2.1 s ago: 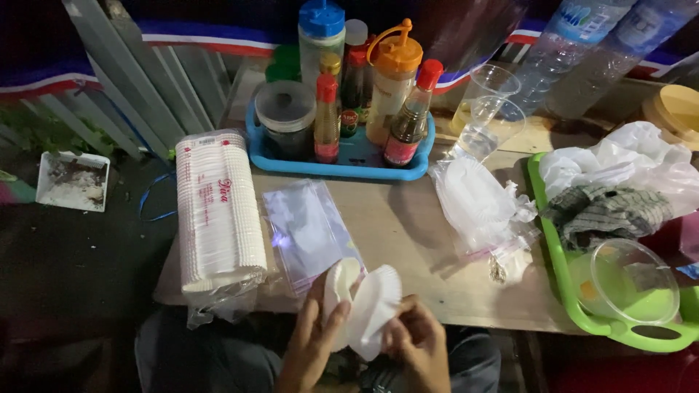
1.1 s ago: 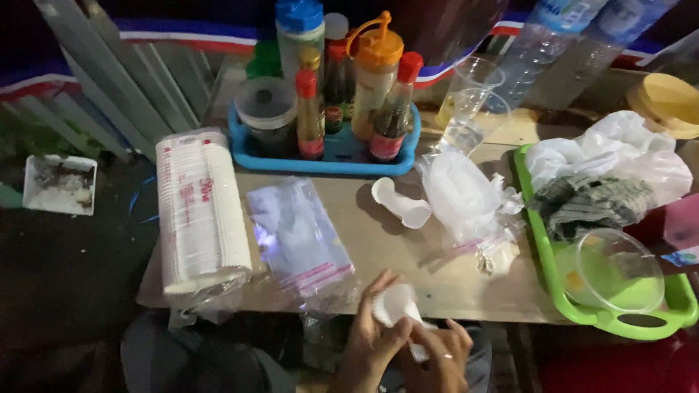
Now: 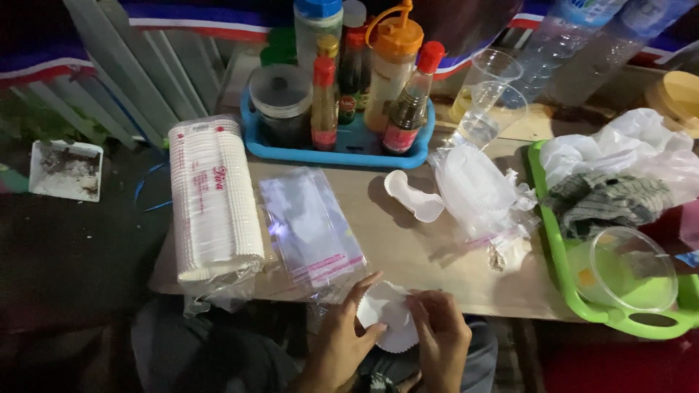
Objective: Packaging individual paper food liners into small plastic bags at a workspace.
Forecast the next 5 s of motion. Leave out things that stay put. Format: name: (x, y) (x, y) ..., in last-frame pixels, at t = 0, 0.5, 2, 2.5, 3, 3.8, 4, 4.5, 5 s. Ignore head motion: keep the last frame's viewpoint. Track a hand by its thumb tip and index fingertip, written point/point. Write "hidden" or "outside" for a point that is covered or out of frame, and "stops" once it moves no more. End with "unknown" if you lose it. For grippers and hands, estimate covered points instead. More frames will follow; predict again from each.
single white fluted paper liner: (390, 317) (451, 311) (367, 325) (368, 318) (360, 312) (357, 306) stops
small clear plastic bag: hidden hidden (315, 231) (316, 232) (316, 231) (316, 232) (320, 235) (323, 237) (324, 249)
left hand: (384, 328)/(381, 275) (321, 306)/(315, 259) (339, 296)/(345, 285) (335, 306)/(352, 289) (346, 312)/(363, 288) (357, 320)/(372, 297) (353, 321)/(369, 298) (359, 319)/(376, 302) (295, 284)/(332, 250)
right hand: (415, 302)/(414, 302) (447, 334)/(454, 304) (391, 331)/(369, 317) (392, 325)/(374, 304) (378, 322)/(364, 297) (378, 322)/(369, 301) (386, 318)/(379, 291) (386, 313)/(374, 286) (377, 324)/(372, 291)

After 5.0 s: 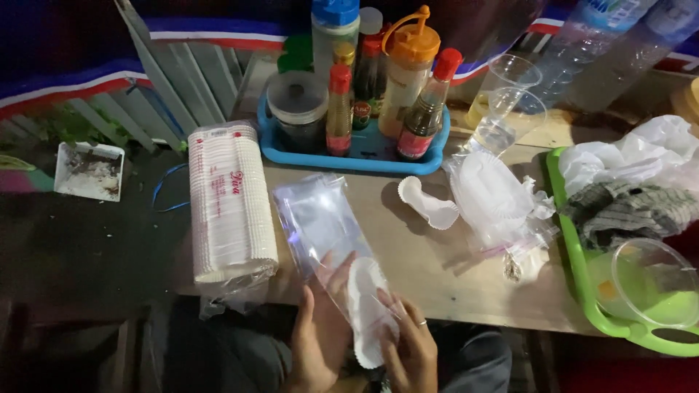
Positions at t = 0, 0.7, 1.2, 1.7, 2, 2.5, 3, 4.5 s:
single white fluted paper liner: (369, 311) (354, 299) (350, 290) (340, 299) (340, 300) (348, 298) stops
small clear plastic bag: (333, 253) (334, 260) (342, 273) (337, 290) (336, 288) (339, 280) (342, 278) (350, 300)
left hand: (304, 288)/(341, 255) (343, 280)/(341, 247) (357, 288)/(369, 260) (345, 286)/(356, 259) (347, 286)/(354, 261) (356, 289)/(369, 262) (347, 285)/(361, 260) (335, 283)/(347, 247)
right hand: (386, 330)/(381, 297) (371, 341)/(362, 316) (361, 332)/(347, 310) (354, 348)/(333, 322) (357, 340)/(336, 313) (354, 333)/(343, 301) (366, 338)/(347, 314) (345, 363)/(344, 311)

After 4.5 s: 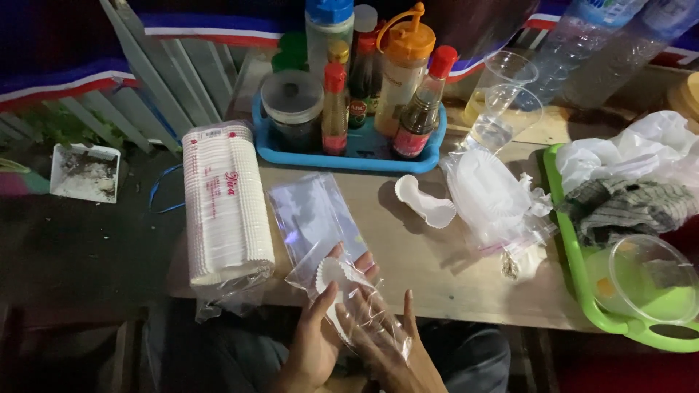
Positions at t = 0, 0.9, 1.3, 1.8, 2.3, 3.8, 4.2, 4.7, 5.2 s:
single white fluted paper liner: (342, 295) (341, 293) (339, 299) (338, 295) (333, 300) (343, 300) (345, 302) (337, 288) (367, 321)
small clear plastic bag: (347, 300) (348, 304) (349, 303) (350, 305) (342, 304) (352, 307) (355, 309) (347, 295) (368, 329)
left hand: (332, 283)/(344, 247) (332, 293)/(340, 257) (310, 289)/(348, 258) (332, 298)/(355, 270) (330, 275)/(344, 255) (339, 288)/(357, 264) (361, 302)/(380, 279) (345, 291)/(336, 268) (354, 307)/(354, 290)
right hand: (342, 363)/(341, 311) (354, 336)/(339, 313) (352, 343)/(337, 321) (352, 342)/(334, 315) (370, 348)/(354, 329) (380, 339)/(364, 322) (377, 339)/(369, 327) (429, 339)/(425, 311) (385, 312)/(393, 280)

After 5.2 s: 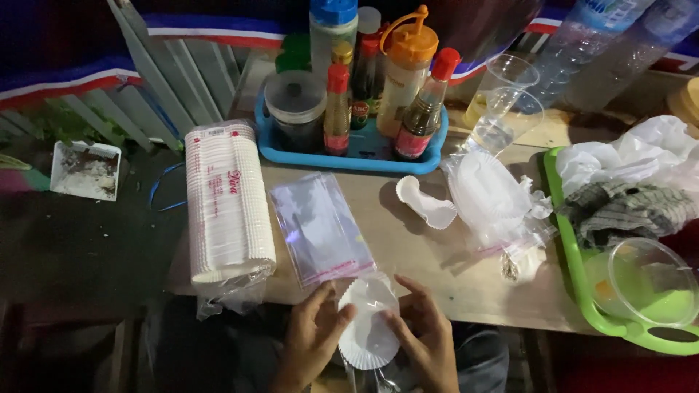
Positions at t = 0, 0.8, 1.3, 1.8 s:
single white fluted paper liner: (368, 321) (375, 344) (375, 347) (378, 337)
small clear plastic bag: (369, 330) (377, 340) (376, 343) (378, 335)
left hand: (355, 307)/(355, 291) (367, 312)/(366, 299) (373, 311)/(366, 296) (364, 312)/(353, 281)
right hand: (386, 313)/(394, 281) (384, 313)/(389, 325) (384, 315)/(385, 316) (398, 307)/(394, 311)

